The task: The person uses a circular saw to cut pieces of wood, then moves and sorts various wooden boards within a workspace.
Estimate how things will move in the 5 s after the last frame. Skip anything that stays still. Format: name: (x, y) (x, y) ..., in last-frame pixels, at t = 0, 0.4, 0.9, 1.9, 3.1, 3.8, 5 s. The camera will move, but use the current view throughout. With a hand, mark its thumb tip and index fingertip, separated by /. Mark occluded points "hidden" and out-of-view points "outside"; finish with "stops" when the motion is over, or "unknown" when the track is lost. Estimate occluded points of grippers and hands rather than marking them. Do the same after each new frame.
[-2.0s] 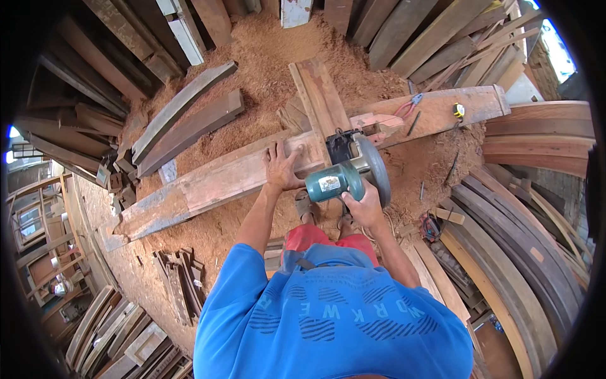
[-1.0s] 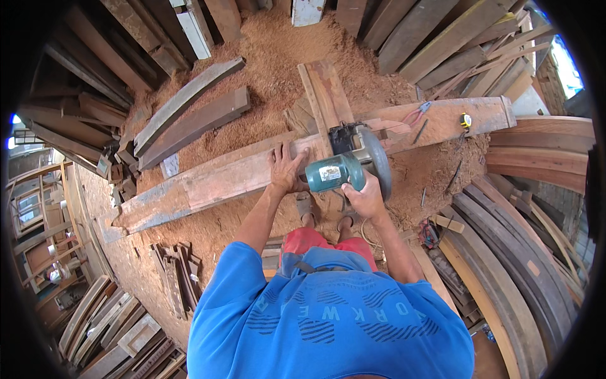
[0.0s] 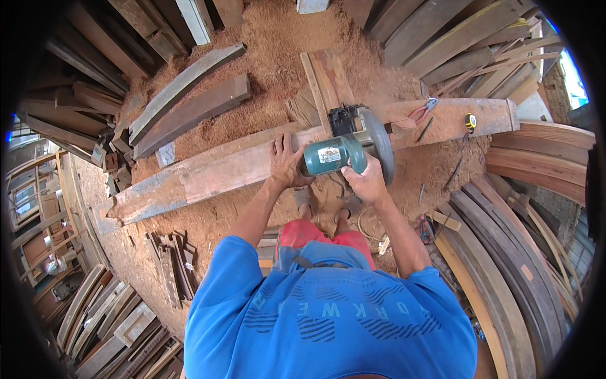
teal circular saw: (348, 149) (347, 147) (347, 144) (346, 138) (343, 126) (341, 119) (354, 86)
right hand: (348, 169)/(346, 159) (347, 169)/(346, 158) (347, 165)/(346, 156) (346, 158)/(346, 149) (338, 143)/(341, 139) (337, 135)/(334, 127) (356, 92)/(357, 88)

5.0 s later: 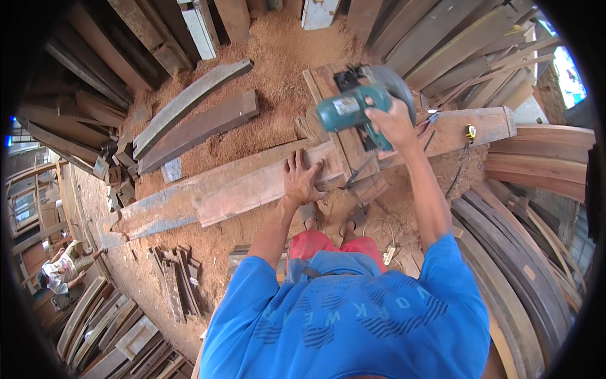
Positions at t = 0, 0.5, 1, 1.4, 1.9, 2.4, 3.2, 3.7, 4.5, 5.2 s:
teal circular saw: (366, 105) (435, 206) hidden hidden hidden (409, 227) (413, 239) (411, 239) hidden hidden
wooden T-shaped saw guide: (341, 133) (341, 133) (256, 137) (172, 194) (181, 188) (183, 181) stops
white and pink painted plank: (269, 184) (269, 184) (269, 184) (269, 184) (269, 184) (286, 173) (280, 160) (275, 160) (281, 167) (279, 167)
left hand: (323, 195)/(320, 161) (321, 185)/(321, 158) (260, 181)/(255, 175) (189, 212)/(195, 214) (211, 202)/(186, 209) (306, 188)/(304, 145) (303, 169)/(298, 141) (302, 159)/(289, 139) (307, 185)/(314, 153) (198, 222)/(195, 222)
right hand: (368, 111)/(369, 107) (438, 209)/(439, 207) (413, 221)/(415, 223) (400, 210)/(402, 211) (398, 214)/(401, 213) (393, 228)/(396, 227) (391, 240)/(394, 238) (393, 242)/(396, 240) (398, 219)/(402, 217) (388, 206)/(394, 205)

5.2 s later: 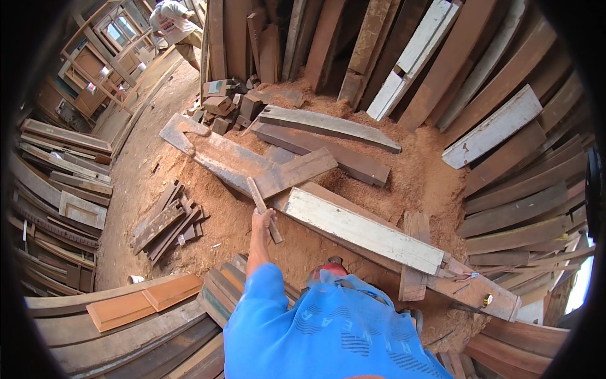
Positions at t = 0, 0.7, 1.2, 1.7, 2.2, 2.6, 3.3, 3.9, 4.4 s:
teal circular saw: hidden (396, 335) (395, 342) (432, 335) (448, 319) (447, 307) (432, 295) (438, 307) (440, 319)
wooden T-shaped saw guide: (291, 174) (400, 221) (435, 235) stops
left hand: (273, 209)/(266, 206) (369, 255)/(377, 243) (369, 263)/(386, 262) (376, 264)/(396, 262) (375, 263)/(395, 262) (376, 264)/(396, 263) (380, 268)/(400, 263) (377, 265)/(394, 239) (375, 263)/(394, 238)
right hand: (402, 319)/(405, 321) (388, 331)/(390, 336) (398, 340)/(396, 344) (431, 336)/(431, 337) (443, 324)/(445, 323) (441, 313)/(444, 309) (424, 301)/(431, 296) (434, 313)/(436, 311) (433, 324)/(438, 318)

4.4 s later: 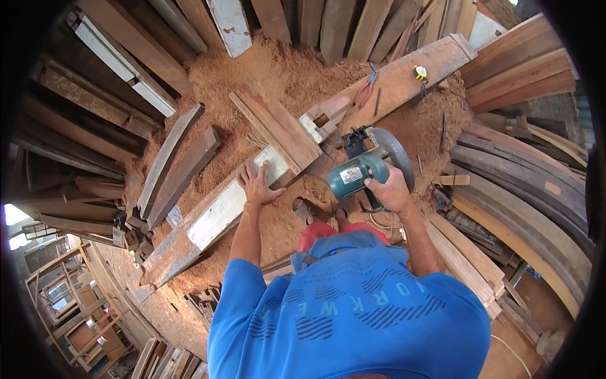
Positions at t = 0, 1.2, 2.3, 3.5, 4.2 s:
teal circular saw: (369, 168) (313, 173) (298, 158) (290, 150) (288, 146)
short mortised wood offcut: (326, 117) (304, 106) stops
right hand: (367, 181)/(368, 169) (317, 191)/(313, 178) (302, 175)/(299, 166) (295, 166)/(291, 159) (291, 163)/(288, 154)

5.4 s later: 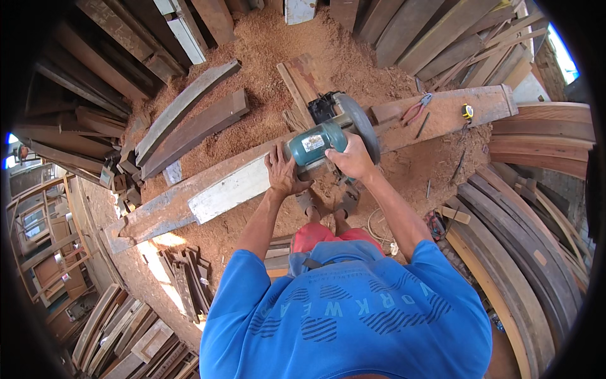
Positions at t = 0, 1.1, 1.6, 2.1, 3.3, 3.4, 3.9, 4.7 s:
teal circular saw: (333, 134) (396, 151) (431, 202) (430, 196) (409, 175) stops
short mortised wood offcut: (385, 113) (385, 113) (385, 113) (385, 113) (385, 113) (385, 113) (372, 116) (220, 110)
left hand: (308, 184)/(297, 147) (308, 182)/(300, 148) (296, 183)/(292, 147) (283, 189)/(278, 148) (288, 190)/(281, 146) (287, 191)/(282, 150) (305, 182)/(298, 141) (323, 181)/(312, 139)
right hand: (329, 152)/(328, 144) (399, 169)/(401, 157) (437, 200)/(439, 199) (430, 191)/(431, 190) (399, 185)/(398, 182) (402, 181)/(400, 179) (385, 122)/(373, 97) (291, 126)/(297, 102)

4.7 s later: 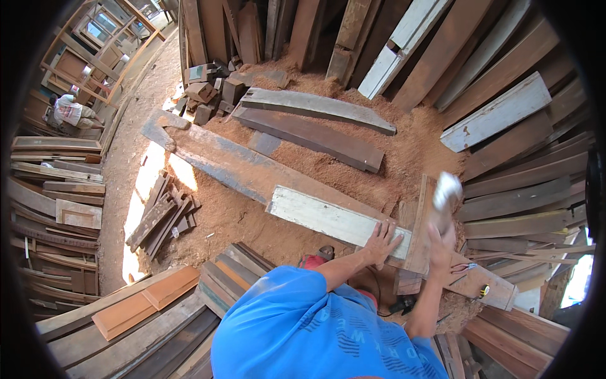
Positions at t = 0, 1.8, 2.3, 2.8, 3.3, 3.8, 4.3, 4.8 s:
wooden T-shaped saw guide: (421, 226) (450, 239) (447, 244) (447, 238) (447, 238) hidden hidden hidden
white and pink painted plank: (340, 223) (355, 228) (351, 227) (352, 222) (330, 251) (237, 300) (232, 328) (218, 329)
left hand: (380, 266)/(401, 235) (386, 266)/(381, 265) (349, 228)/(345, 231) (357, 221)/(352, 219) (334, 256)/(333, 248) (240, 319)/(241, 311) (237, 344)/(236, 336) (245, 312)/(248, 313)
right hand: (430, 228)/(437, 215) (466, 263)/(462, 258) (459, 260)/(458, 260) (433, 236)/(428, 237) (418, 219)/(416, 219) (311, 204)/(311, 203) (313, 219)/(317, 218) (292, 227)/(296, 221)

